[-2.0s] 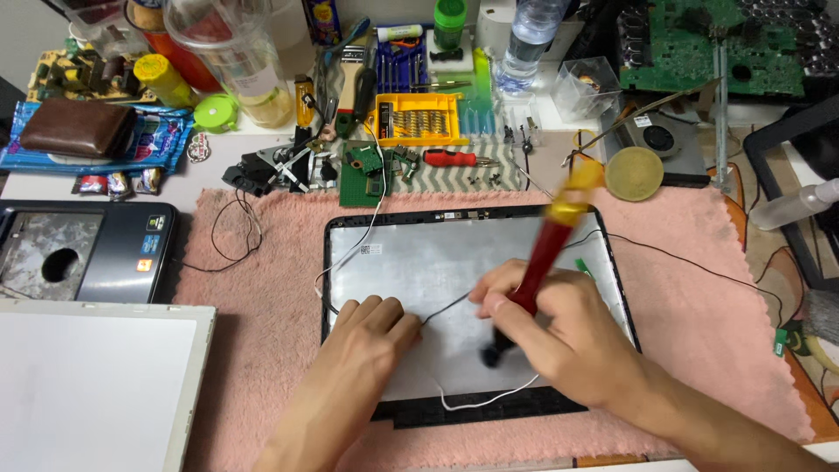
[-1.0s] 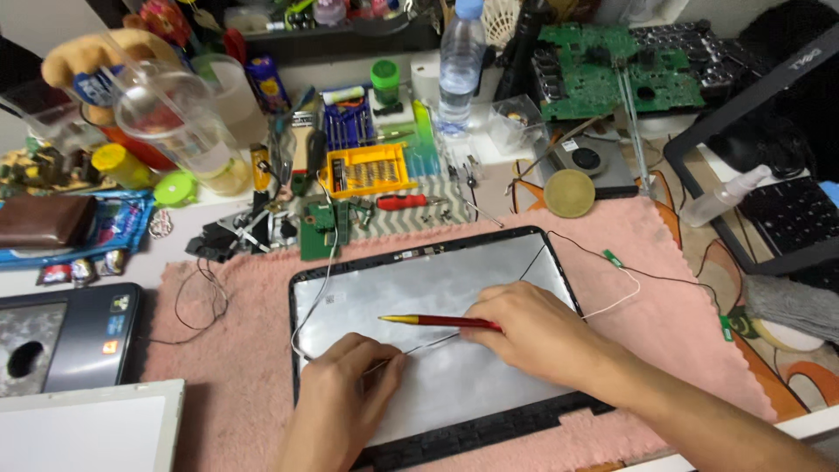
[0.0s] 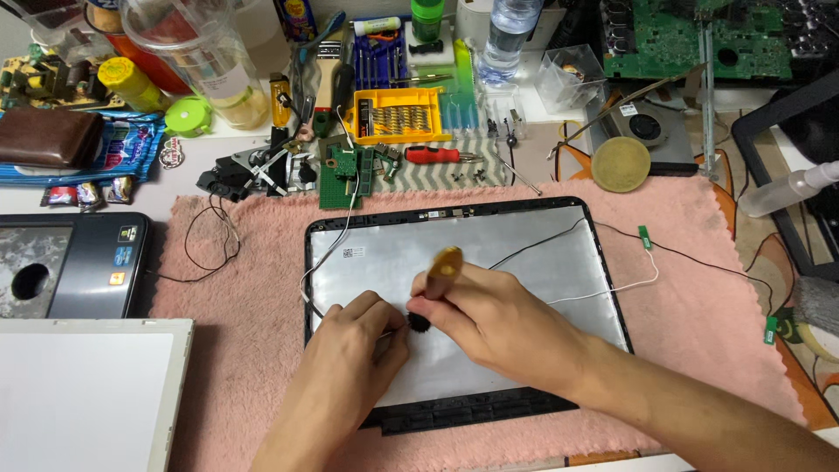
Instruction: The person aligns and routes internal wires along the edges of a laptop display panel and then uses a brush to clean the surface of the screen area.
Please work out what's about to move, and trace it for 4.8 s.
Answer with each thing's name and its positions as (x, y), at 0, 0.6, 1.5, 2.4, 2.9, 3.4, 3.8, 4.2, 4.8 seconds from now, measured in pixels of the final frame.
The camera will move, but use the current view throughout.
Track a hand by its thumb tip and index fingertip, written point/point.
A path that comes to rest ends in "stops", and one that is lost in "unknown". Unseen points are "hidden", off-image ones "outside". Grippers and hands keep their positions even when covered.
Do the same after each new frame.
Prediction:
red and yellow handled brush: (437, 283) (429, 274) (500, 247) (444, 318) (467, 318) (589, 223) (501, 295) (514, 277) (529, 259)
black and white antenna wires: (393, 333) (343, 362) (418, 324) (401, 336) (430, 327) (450, 316) (447, 315) (444, 322) (382, 365)
left hand: (403, 333)/(397, 335) (342, 384)/(348, 359) (369, 371)/(407, 338) (390, 347)/(377, 346) (420, 344)/(424, 324) (437, 321)/(439, 323) (439, 321)/(426, 318) (437, 324)/(422, 327) (370, 367)/(358, 368)
right hand: (418, 308)/(413, 302) (412, 300)/(414, 303) (480, 280)/(483, 276) (463, 338)/(440, 302) (494, 318)/(482, 319) (558, 248)/(536, 260) (469, 315)/(468, 317) (481, 297)/(483, 299) (492, 285)/(497, 292)

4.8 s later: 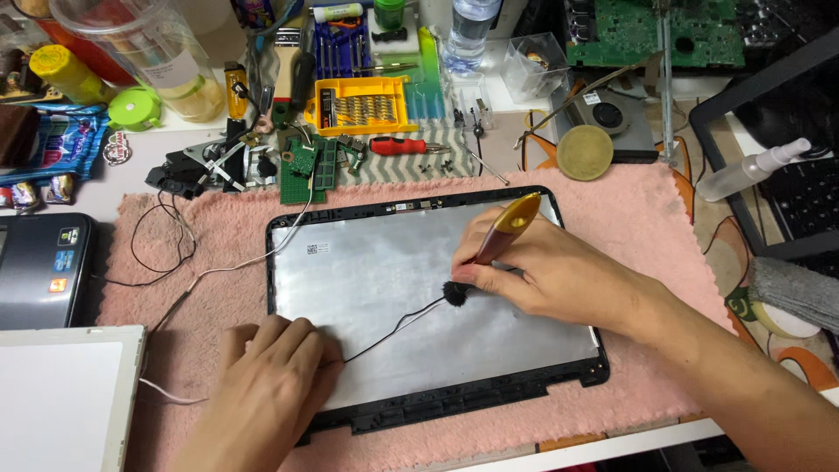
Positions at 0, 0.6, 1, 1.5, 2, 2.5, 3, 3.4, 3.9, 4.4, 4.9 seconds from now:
red and yellow handled brush: (493, 245) (510, 239) (536, 206) (556, 244) (547, 236) (649, 232) (651, 241) (660, 289) (624, 313) (603, 220) (517, 203)
black and white antenna wires: (349, 359) (326, 369) (345, 349) (347, 342) (347, 345) (349, 350) (348, 344) (340, 334) (335, 330) (331, 334) (417, 280)
left hand: (339, 363)/(327, 364) (433, 301)/(438, 303) (445, 322)/(462, 305) (443, 317)/(463, 301) (447, 319)/(465, 297) (470, 290)/(465, 295) (467, 278)/(460, 259) (474, 291)/(485, 315) (466, 317)/(458, 343) (469, 302)/(443, 333) (399, 294)/(399, 288)
right hand: (457, 272)/(463, 280) (471, 279)/(468, 272) (489, 240)/(490, 240) (514, 255)/(515, 248) (511, 247)/(509, 241) (570, 245)/(565, 246) (569, 257)/(567, 255) (553, 290)/(565, 267) (512, 312)/(516, 291) (528, 245)/(526, 236) (487, 237)/(487, 234)

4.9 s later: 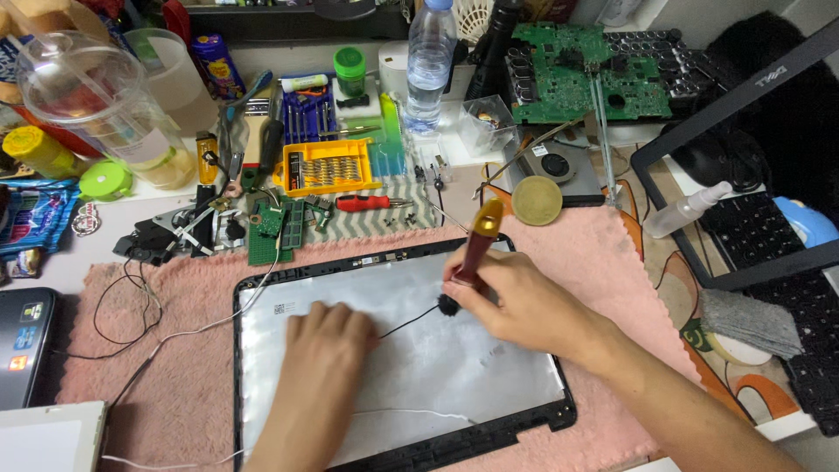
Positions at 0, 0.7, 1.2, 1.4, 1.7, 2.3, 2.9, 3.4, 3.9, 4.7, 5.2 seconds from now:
red and yellow handled brush: (473, 257) (486, 237) (515, 250) (526, 240) (544, 239) (607, 265) (643, 274) (606, 329) (590, 286) (593, 268) hidden
black and white antenna wires: (387, 333) (406, 414) (421, 406) (424, 402) (422, 400) (423, 399) (428, 382) (458, 350) (461, 343) (421, 445) outside
left hand: (369, 349)/(370, 342) (378, 374)/(387, 353) (430, 334)/(435, 325) (417, 334)/(435, 320) (437, 311)/(437, 317) (459, 296)/(459, 302) (462, 308)/(467, 285) (486, 332)/(476, 288) (477, 328)/(469, 289) (298, 408)/(307, 384) outside/(32, 462)
right hand: (447, 291)/(448, 287) (452, 278)/(453, 279) (475, 279)/(469, 272) (491, 268)/(489, 268) (504, 267)/(498, 268) (539, 280)/(534, 267) (573, 287)/(569, 275) (530, 323)/(527, 308) (528, 301)/(520, 300) (581, 287)/(585, 272) (334, 443)/(323, 423)

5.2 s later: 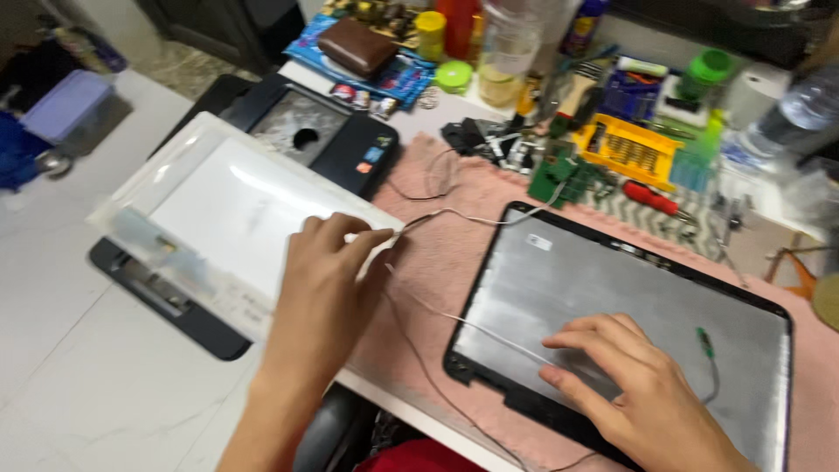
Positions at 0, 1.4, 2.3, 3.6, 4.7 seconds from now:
black and white antenna wires: (396, 239) (728, 267) (741, 245) (813, 233) (813, 233)
foil-lined laptop display lid: (623, 341) (623, 341) (623, 341) (623, 341) (647, 358)
left hand: (393, 252)/(398, 235) (816, 169)/(818, 175) (725, 102)/(728, 101) (546, 246)/(553, 240) (520, 316)/(528, 287)
right hand: (551, 372)/(541, 352) (719, 303)/(660, 260) outside outside outside

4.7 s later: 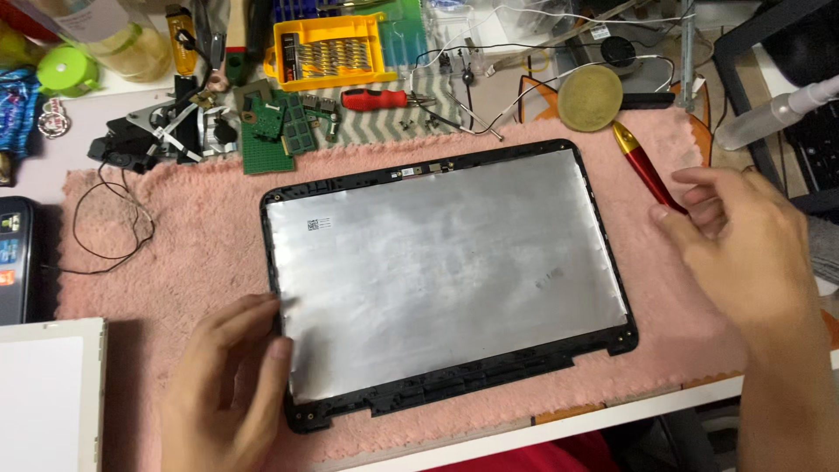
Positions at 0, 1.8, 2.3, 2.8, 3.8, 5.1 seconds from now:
red and yellow handled brush: (655, 184) (614, 223) (418, 126) (256, 135) (249, 137) (273, 230)
foil-lined laptop display lid: (443, 278) (454, 265) stops
right hand: (658, 215)/(672, 180) (565, 224)/(539, 247) (358, 190)/(356, 170) (219, 181)/(228, 173) (232, 216)/(240, 212) (223, 265)/(235, 261)

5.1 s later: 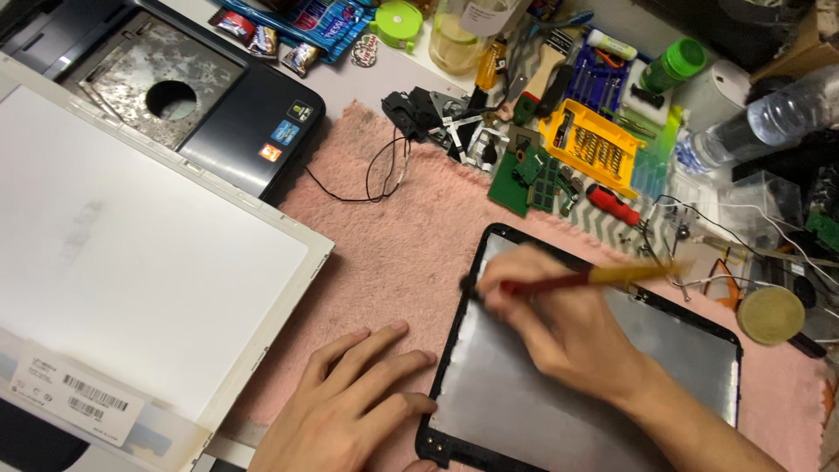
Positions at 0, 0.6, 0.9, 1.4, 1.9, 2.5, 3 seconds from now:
red and yellow handled brush: (557, 282) (782, 338) outside outside outside (738, 262) (731, 236)
foil-lined laptop display lid: (583, 374) (583, 374) (583, 374) (583, 374) (612, 388) (608, 379) (603, 387)
left hand: (442, 457)/(431, 404) (421, 433)/(429, 359) (422, 339)/(427, 267) (484, 251)/(472, 241) (435, 319)/(443, 286) (492, 368)/(497, 322) (478, 355)/(492, 322)
right hand: (495, 281)/(489, 279) (706, 329)/(692, 328) (813, 418)/(807, 396) (797, 427)/(812, 417) (803, 411)/(774, 387) (622, 266)/(607, 244) (622, 247)/(604, 228)

